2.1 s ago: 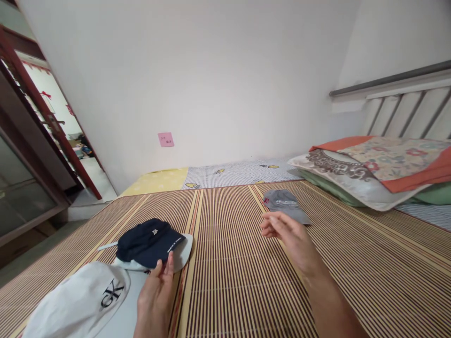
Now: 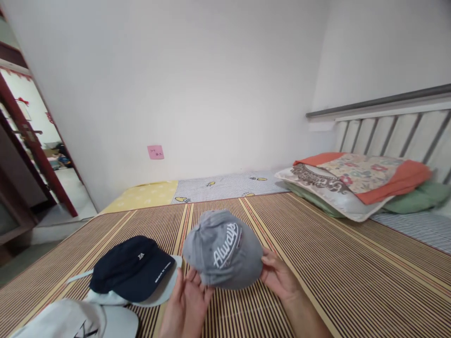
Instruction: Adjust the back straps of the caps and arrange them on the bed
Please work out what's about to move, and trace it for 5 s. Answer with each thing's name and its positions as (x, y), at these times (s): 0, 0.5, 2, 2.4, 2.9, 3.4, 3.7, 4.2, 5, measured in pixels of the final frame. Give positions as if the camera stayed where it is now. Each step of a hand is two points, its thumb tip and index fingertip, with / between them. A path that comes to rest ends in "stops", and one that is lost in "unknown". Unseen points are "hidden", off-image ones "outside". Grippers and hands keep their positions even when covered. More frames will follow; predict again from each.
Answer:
grey 'Always' baseball cap: (224, 250) (214, 283) (241, 324) (242, 326) (240, 329) (239, 329) (243, 325) (241, 328) (240, 329)
left hand: (187, 268)/(196, 252) (202, 295)/(192, 269) (208, 285)/(219, 310) (223, 301)/(220, 311) (226, 297)/(217, 312) (224, 298)/(219, 304) (224, 298)/(219, 299) (229, 300)/(221, 305) (228, 298)/(225, 305)
right hand: (261, 255)/(251, 246) (235, 257)/(230, 257) (234, 313)/(227, 292) (234, 316)/(226, 295) (231, 321)/(223, 298) (229, 315)/(222, 296) (232, 307)/(224, 289) (229, 316)/(222, 296) (231, 314)/(222, 294)

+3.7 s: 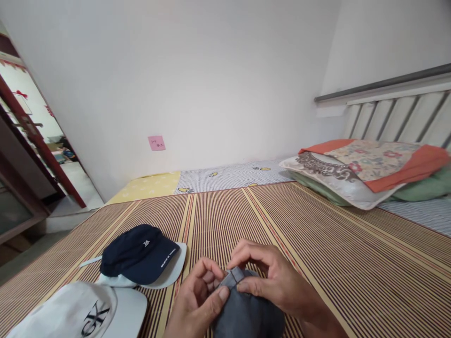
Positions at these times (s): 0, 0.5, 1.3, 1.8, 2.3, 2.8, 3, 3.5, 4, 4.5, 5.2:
grey 'Always' baseball cap: (247, 310) (245, 313) (245, 314) (240, 314) (239, 315) (237, 315) (238, 315) (235, 315) (233, 315) (228, 302) (229, 284)
left hand: (227, 284)/(222, 284) (232, 285)/(224, 289) (231, 283)/(228, 289) (227, 277)/(225, 288) (232, 286)/(225, 293) (235, 288)/(227, 293) (229, 286)/(226, 286) (215, 281)/(216, 294) (208, 275)/(207, 289) (194, 256)/(194, 252) (208, 280)/(211, 252)
right hand: (236, 292)/(227, 275) (232, 300)/(226, 281) (235, 298)/(225, 280) (231, 286)/(226, 274) (231, 272)/(226, 270) (242, 254)/(229, 262) (236, 263)/(220, 262) (234, 262)/(230, 262) (238, 253)/(236, 256) (246, 242)/(240, 227) (244, 251)/(254, 264)

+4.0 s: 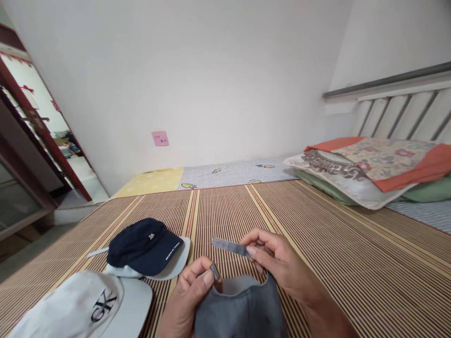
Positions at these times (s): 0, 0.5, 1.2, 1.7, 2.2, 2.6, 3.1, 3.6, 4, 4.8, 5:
grey 'Always' baseball cap: (240, 308) (234, 295) (235, 277) (251, 297) (231, 290) (243, 290) (232, 289) (237, 287) (242, 278) (238, 284) (239, 284)
left hand: (214, 268)/(213, 282) (199, 249)/(199, 246) (214, 273)/(216, 246) (210, 264)/(212, 261) (202, 252)/(201, 252) (222, 278)/(226, 256) (204, 249)/(208, 242) (205, 250)/(213, 242) (205, 254)/(210, 247) (210, 262)/(205, 239) (213, 263)/(206, 238)
right hand: (244, 247)/(241, 251) (252, 237)/(245, 222) (250, 246)/(260, 259) (261, 251)/(256, 252) (251, 306)/(230, 266) (248, 248)/(237, 246) (256, 280)/(233, 257) (248, 248)/(236, 249) (265, 221)/(250, 227) (260, 257)/(249, 247) (254, 244)/(246, 242)

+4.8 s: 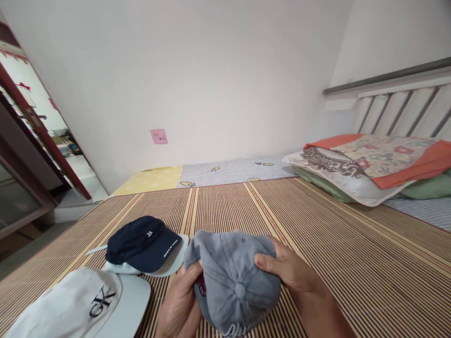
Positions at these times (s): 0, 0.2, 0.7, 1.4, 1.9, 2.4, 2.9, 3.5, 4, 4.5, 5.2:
grey 'Always' baseball cap: (234, 280) (235, 280) (237, 280) (236, 280) (223, 281) (241, 269) (212, 251) (152, 248) (149, 246) (150, 245) (146, 242)
left hand: (207, 259)/(202, 236) (210, 259)/(203, 235) (208, 255)/(213, 244) (204, 247)/(203, 239) (192, 248)/(195, 235) (217, 260)/(224, 248) (196, 251)/(199, 244) (132, 255)/(118, 254) (185, 254)/(179, 244) (179, 252)/(171, 244) (180, 251)/(169, 243)
right hand: (256, 254)/(246, 244) (250, 241)/(242, 239) (248, 235)/(242, 236) (260, 222)/(246, 230) (243, 277)/(235, 262) (254, 224)/(244, 223) (239, 238)/(233, 233) (233, 245)/(228, 242) (235, 245)/(230, 243) (233, 249)/(229, 249) (231, 256)/(229, 257)

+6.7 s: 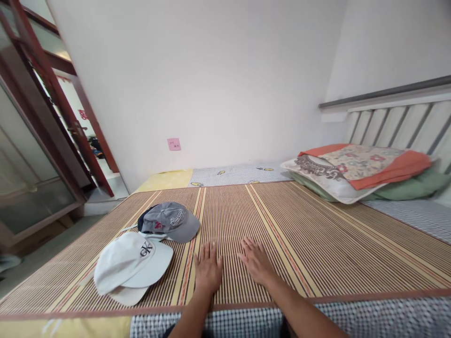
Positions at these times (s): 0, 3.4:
left hand: (218, 257)/(214, 244) (200, 297)/(198, 290)
right hand: (238, 253)/(240, 240) (285, 281)/(279, 279)

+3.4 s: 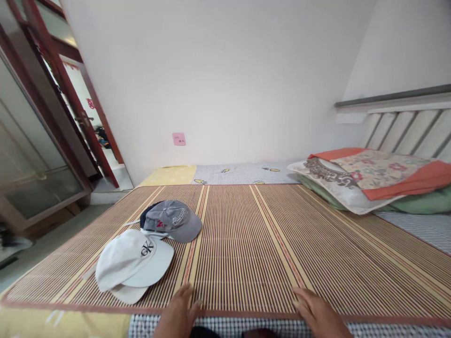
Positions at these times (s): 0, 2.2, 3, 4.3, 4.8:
grey 'Always' baseball cap: (173, 221) (173, 221) (173, 221) (209, 227) (221, 246)
left hand: (199, 302)/(198, 294) (211, 258)/(211, 281) (190, 253)/(191, 247) (215, 253)/(209, 250) (223, 270)/(226, 268)
right hand: (288, 293)/(282, 289) (246, 264)/(250, 278) stops

